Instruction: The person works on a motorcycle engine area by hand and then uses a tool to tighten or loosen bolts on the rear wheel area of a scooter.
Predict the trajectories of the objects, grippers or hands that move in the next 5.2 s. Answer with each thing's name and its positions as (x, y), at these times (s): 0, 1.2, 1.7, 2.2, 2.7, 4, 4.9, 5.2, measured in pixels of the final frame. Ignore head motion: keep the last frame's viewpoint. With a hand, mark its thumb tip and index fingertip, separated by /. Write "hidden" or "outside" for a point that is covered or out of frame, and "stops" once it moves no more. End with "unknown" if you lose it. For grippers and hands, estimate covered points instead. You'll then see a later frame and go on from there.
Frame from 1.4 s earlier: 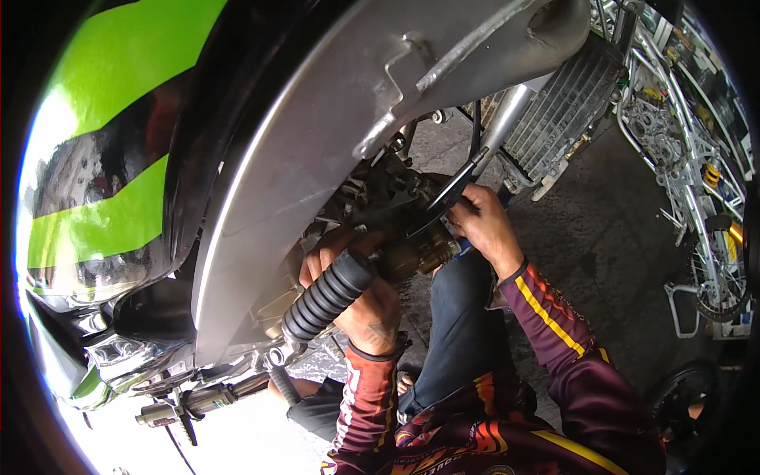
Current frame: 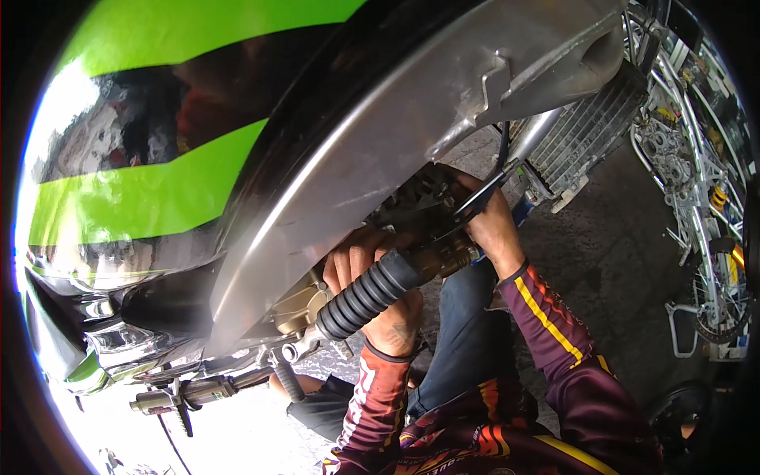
left hand: (386, 266)/(399, 237) (390, 264)/(404, 235) (387, 266)/(402, 236) (400, 258)/(401, 240) (402, 254)/(400, 236) (410, 258)/(394, 241) (440, 258)/(441, 244) (446, 267)/(434, 244)
right hand: (452, 192)/(446, 174) (449, 185)/(442, 172) (444, 183)/(437, 166) (447, 179)/(439, 163) (449, 185)/(444, 168) (468, 207)/(475, 193) (504, 223)/(504, 208) (506, 215)/(502, 201)

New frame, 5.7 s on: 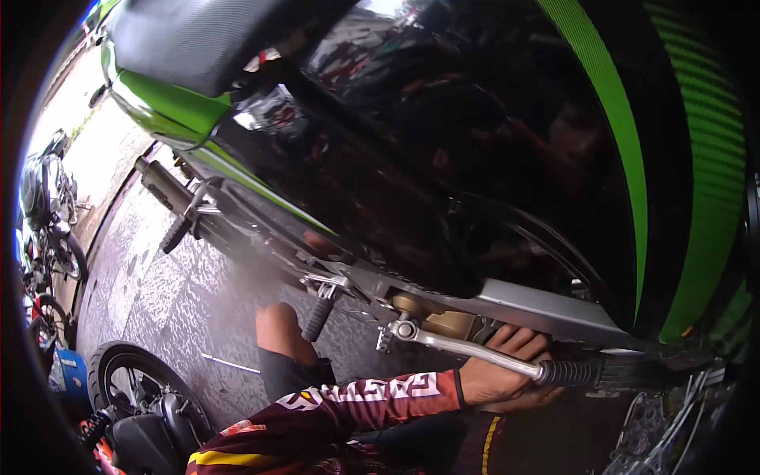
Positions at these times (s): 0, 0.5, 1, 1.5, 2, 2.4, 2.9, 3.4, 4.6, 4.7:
left hand: (550, 381)/(545, 359) (526, 378)/(531, 358) (513, 371)/(536, 353) (535, 384)/(541, 356) (542, 386)/(551, 353) (553, 376)/(552, 362) (535, 379)/(541, 361) (412, 450)/(417, 432) outside outside
right hand: (564, 374)/(567, 359) (558, 377)/(562, 368) (559, 381)/(565, 369) (548, 370)/(553, 359) (500, 336)/(502, 327) (495, 343)/(494, 339) (464, 388)/(462, 388) (451, 407)/(453, 412) (353, 311)/(369, 304) (359, 314)/(375, 306)

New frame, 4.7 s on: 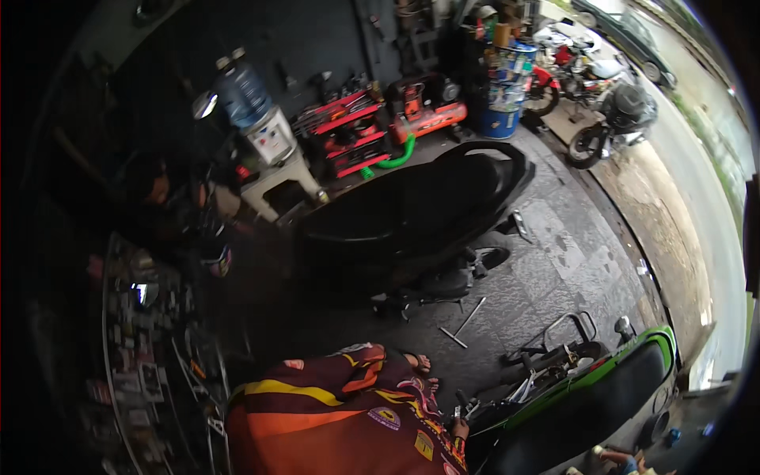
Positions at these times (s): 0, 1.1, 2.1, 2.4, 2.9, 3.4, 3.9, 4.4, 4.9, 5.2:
small metal wrench: (457, 412) hidden hidden hidden hidden (375, 359) stops
left hand: (391, 360)/(385, 358) (272, 324)/(288, 325) (231, 295)/(240, 300) stops
right hand: (455, 414)/(453, 419) (429, 371)/(430, 377) (388, 356)/(391, 363) (383, 358)/(386, 365) (378, 358)/(383, 367) (375, 360)/(378, 368) stops

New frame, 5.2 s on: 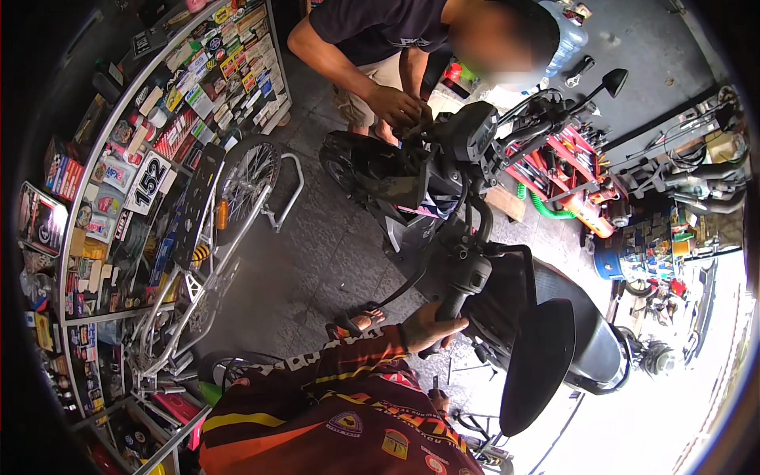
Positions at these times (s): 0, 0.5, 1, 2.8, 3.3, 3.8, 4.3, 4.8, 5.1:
small metal wrench: (436, 384) (434, 384) (436, 381) (416, 375) (412, 377) (407, 403) (419, 424) (432, 446) outside
left hand: (467, 322)/(460, 328) (466, 324)/(460, 327) (467, 324)/(459, 328) (424, 300)/(421, 307) (433, 289)/(428, 301) (426, 284)/(413, 287) (429, 251)/(406, 224) (464, 272)/(464, 243) (489, 316)/(505, 292)
right hand: (436, 385)/(431, 390) (436, 385)/(430, 389) (436, 384)/(429, 387) (415, 375)/(415, 376) (414, 377)/(407, 380) (413, 397)/(407, 397) (424, 413)/(419, 410) (431, 447)/(426, 447) outside/(451, 474)

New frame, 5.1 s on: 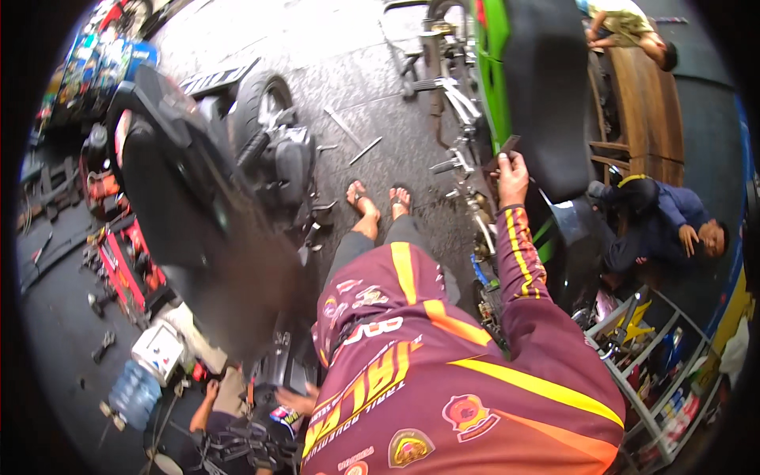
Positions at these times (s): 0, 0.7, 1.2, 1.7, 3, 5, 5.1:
small metal wrench: (507, 148) (435, 214) (388, 182) (328, 144) (306, 133) (267, 137) (266, 137)
left hand: (293, 378)/(272, 383) (178, 259)/(159, 252) (171, 276)/(148, 270) (178, 281)/(160, 277) (170, 285)/(150, 292) (140, 80)/(142, 88) (139, 80)/(141, 88)
right hand: (500, 156)/(500, 156) (436, 214)/(440, 213) (449, 223)/(454, 229) (340, 148)/(343, 152) (313, 129)/(318, 131) (248, 147)/(251, 143) (247, 146)/(251, 143)

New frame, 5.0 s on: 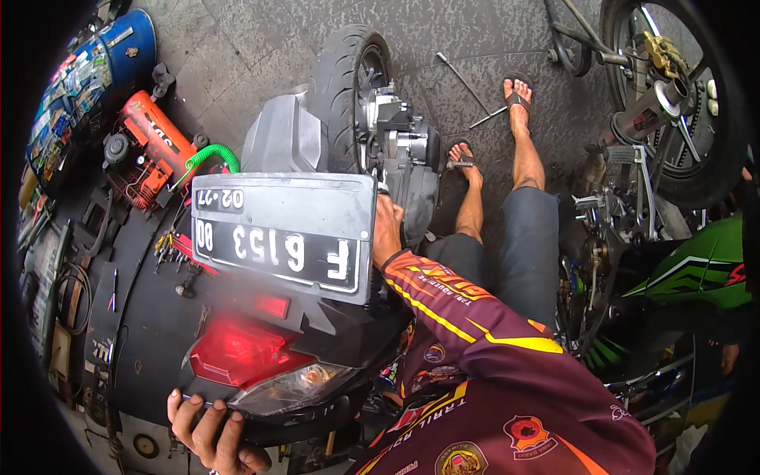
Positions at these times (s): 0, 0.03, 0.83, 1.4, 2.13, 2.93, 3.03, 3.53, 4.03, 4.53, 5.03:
small metal wrench: (382, 190) (381, 190) (381, 183) (371, 171) (360, 157) (378, 137) (378, 138) (391, 137) (407, 132) stops
left hand: (246, 448)/(227, 411) (245, 449)/(226, 412) (243, 441)/(236, 413) (188, 406)/(186, 367) (143, 345)/(154, 303) (104, 221)/(140, 227) (108, 206)/(141, 216) (79, 204)/(115, 217) (75, 211)/(112, 223) (76, 232)/(116, 231) (70, 227)/(111, 225)
right hand: (357, 213)/(361, 205) (357, 214)/(361, 205) (360, 210)/(364, 204) (359, 189)/(364, 187) (366, 161)/(371, 161) (381, 141)/(385, 142) (382, 142)/(387, 144) (392, 137)/(393, 141) (408, 135)/(410, 132) stops

